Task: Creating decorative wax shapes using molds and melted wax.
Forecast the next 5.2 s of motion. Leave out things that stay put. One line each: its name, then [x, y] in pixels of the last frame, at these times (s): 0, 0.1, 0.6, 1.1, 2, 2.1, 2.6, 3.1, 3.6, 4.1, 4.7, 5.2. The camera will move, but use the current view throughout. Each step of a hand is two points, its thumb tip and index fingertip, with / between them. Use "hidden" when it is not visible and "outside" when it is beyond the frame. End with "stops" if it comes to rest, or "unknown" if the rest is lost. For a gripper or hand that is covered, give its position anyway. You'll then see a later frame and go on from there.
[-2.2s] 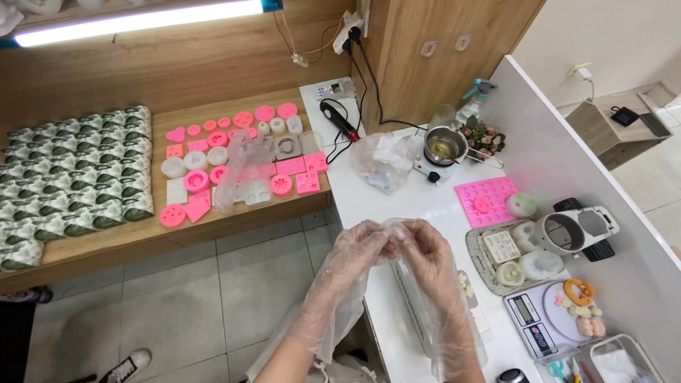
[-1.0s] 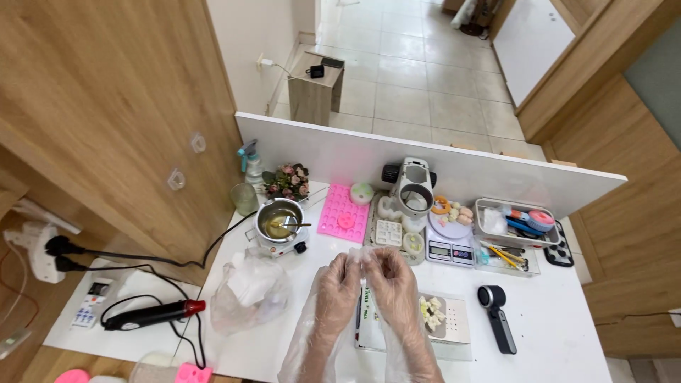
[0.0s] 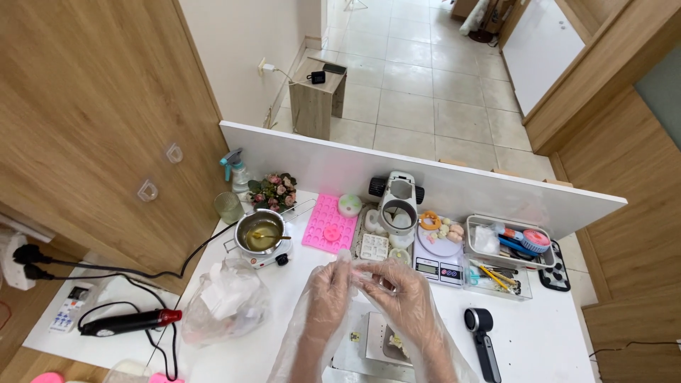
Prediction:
small pink wax bow: [358, 274] [355, 276] [310, 307] [300, 320] [246, 331] [242, 333] [263, 349] [280, 350] [296, 351] [314, 337] stops
left hand: [346, 263]/[354, 283] [345, 265]/[349, 282] [302, 293]/[320, 301] [286, 312]/[305, 318] [232, 347]/[249, 323] [236, 348]/[253, 328] [249, 363]/[271, 344] [255, 364]/[276, 356] [282, 352]/[306, 342] [304, 341]/[325, 331] [305, 363]/[316, 351] [303, 344]/[329, 339]
right hand: [359, 286]/[359, 265] [354, 286]/[357, 268] [312, 319]/[311, 296] [302, 331]/[303, 314] [256, 344]/[251, 323] [247, 350]/[243, 327] [280, 355]/[269, 342] [283, 363]/[271, 352] [307, 363]/[297, 342] [322, 358]/[314, 333] [320, 365]/[311, 344] [321, 351]/[314, 324]

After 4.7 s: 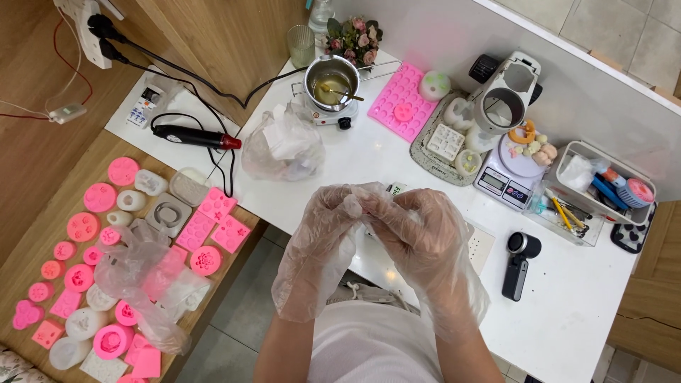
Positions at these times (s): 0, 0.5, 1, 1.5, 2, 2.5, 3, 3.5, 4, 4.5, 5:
small pink wax bow: [364, 193] [373, 189] [400, 173] [373, 164] [394, 223] [410, 267] [415, 268] [386, 245] [356, 221] [433, 209] [400, 187]
left hand: [359, 208]/[368, 204] [360, 192]/[382, 199] [389, 175]/[414, 185] [361, 164]/[384, 160] [388, 214]/[391, 197] [410, 273]/[417, 262] [417, 277]/[420, 271] [405, 285]/[409, 282] [344, 222]/[354, 221] [423, 204]/[437, 206] [391, 179]/[397, 193]
right hand: [365, 217]/[368, 194] [377, 204]/[386, 173] [398, 191]/[421, 163] [471, 178]/[458, 162] [534, 159]/[484, 109] [540, 151]/[513, 97] [536, 153]/[486, 104] [532, 157]/[482, 115] [571, 165]/[550, 156] [501, 223]/[509, 191] [393, 195]/[401, 160]

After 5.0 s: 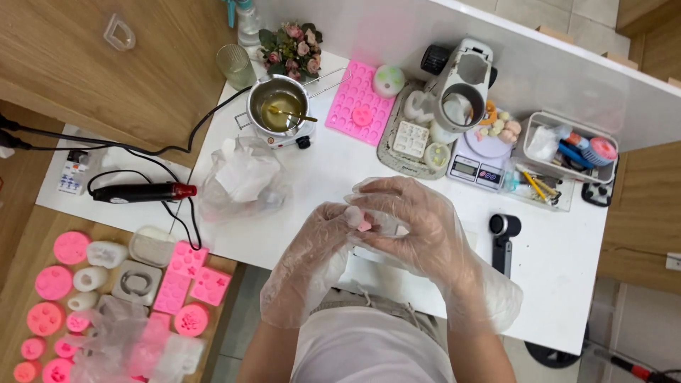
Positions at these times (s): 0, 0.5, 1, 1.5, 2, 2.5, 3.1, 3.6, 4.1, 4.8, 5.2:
small pink wax bow: [363, 223] [283, 176] [267, 163] [255, 155] [256, 153] [229, 132] [227, 121] [239, 123] [235, 119] [243, 133] [246, 134]
small gold spoon: [294, 115] [294, 115] [294, 115] [294, 115] [294, 115] [293, 117] [290, 115] [280, 101] [293, 103] [293, 109] [295, 112]
left hand: [352, 214]/[363, 222] [277, 171]/[307, 178] [262, 170]/[288, 170] [250, 154]/[268, 158] [243, 150]/[260, 153] [220, 128]/[227, 128] [213, 117]/[223, 115] [227, 114]/[236, 112] [238, 135]/[232, 108] [251, 138]/[242, 120] [251, 146]/[242, 120]
right hand: [357, 237]/[357, 201] [265, 176]/[267, 147] [244, 162]/[242, 129] [245, 161]/[237, 123] [288, 133]/[299, 119] [315, 125]/[326, 123] [316, 121]/[325, 119] [293, 101]/[295, 95] [317, 99]/[313, 98] [320, 104]/[316, 106] [326, 108]/[319, 107]

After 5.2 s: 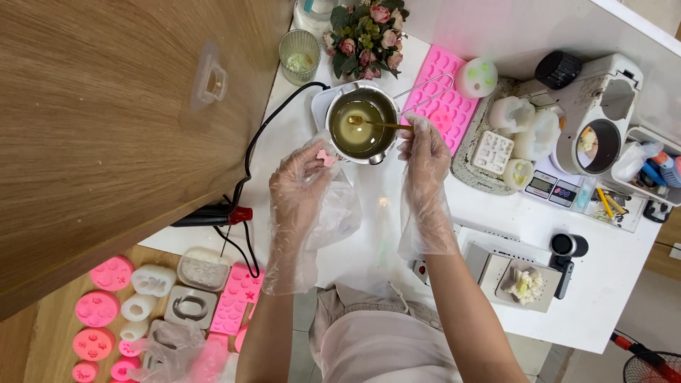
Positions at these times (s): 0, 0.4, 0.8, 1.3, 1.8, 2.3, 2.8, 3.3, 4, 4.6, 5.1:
small pink wax bow: [326, 157] [323, 159] [325, 161] [325, 158] [326, 160] [326, 158] [326, 157] [332, 152] [347, 141] [355, 133] [356, 133]
small gold spoon: [381, 124] [379, 125] [374, 127] [372, 127] [371, 128] [371, 128] [371, 128] [387, 123] [403, 128] [407, 133] [405, 137]
left hand: [332, 172]/[321, 138] [332, 171]/[318, 139] [332, 175]/[317, 144] [333, 177]/[318, 149] [331, 172]/[320, 150] [330, 171]/[324, 146] [332, 175]/[324, 142] [339, 160]/[327, 128] [350, 159]/[344, 131] [357, 154]/[351, 124] [364, 150]/[353, 124]
right hand: [423, 125]/[409, 118] [423, 125]/[408, 120] [417, 126]/[401, 120] [415, 126]/[399, 121] [415, 126]/[399, 123] [414, 125]/[398, 122] [415, 125]/[399, 122] [436, 122]/[421, 117] [454, 127]/[437, 123] [461, 130]/[443, 126] [461, 136]/[443, 129]

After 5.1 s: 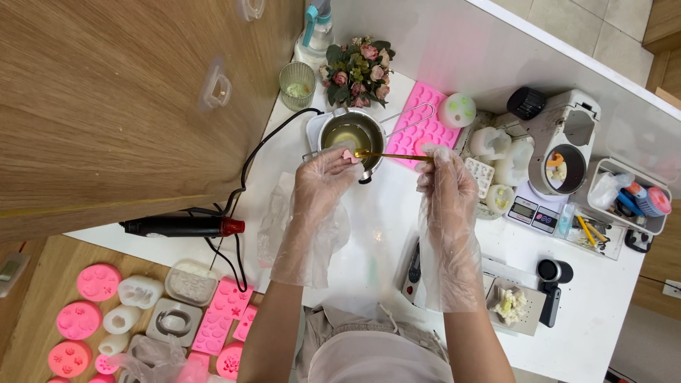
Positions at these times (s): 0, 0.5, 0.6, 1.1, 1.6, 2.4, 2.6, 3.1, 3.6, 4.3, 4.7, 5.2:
small pink wax bow: [350, 156] [351, 155] [351, 155] [355, 154] [356, 154] [354, 154] [353, 154] [342, 165] [392, 212] [480, 317] [511, 351] [522, 358]
small gold spoon: [393, 155] [393, 157] [393, 158] [390, 155] [387, 156] [384, 157] [384, 155] [383, 155] [374, 162] stops
left hand: [357, 171]/[348, 149] [358, 172]/[349, 147] [359, 171]/[350, 146] [361, 172]/[354, 144] [363, 171]/[355, 144] [360, 167]/[353, 143] [358, 166]/[351, 142] [347, 183]/[340, 152] [391, 221]/[388, 203] [468, 311]/[471, 303] [493, 346]/[495, 336] [508, 360]/[507, 350]
right hand: [443, 156]/[427, 151] [443, 158]/[429, 153] [443, 158]/[429, 155] [440, 155]/[425, 152] [438, 154]/[421, 155] [430, 156]/[414, 159] [430, 156]/[413, 157] [411, 156]/[401, 150] [394, 249]/[424, 210] [474, 328]/[494, 307] [512, 362]/[526, 346] [520, 370]/[533, 354]

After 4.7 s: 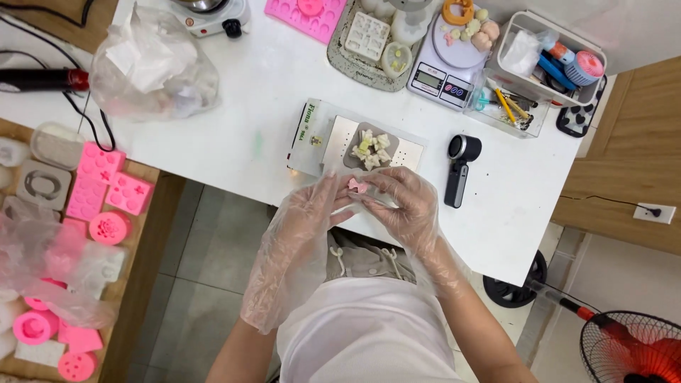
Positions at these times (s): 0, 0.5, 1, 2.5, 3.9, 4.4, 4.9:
left hand: [329, 174]/[353, 182] [343, 187]/[361, 191] [347, 190]/[362, 182] [345, 188]/[363, 191] [369, 172]/[359, 168] [350, 172]/[368, 158] [350, 176]/[379, 157]
right hand: [359, 199]/[367, 175] [367, 206]/[377, 185] [362, 204]/[373, 181] [354, 203]/[351, 171] [389, 216]/[412, 182] stops

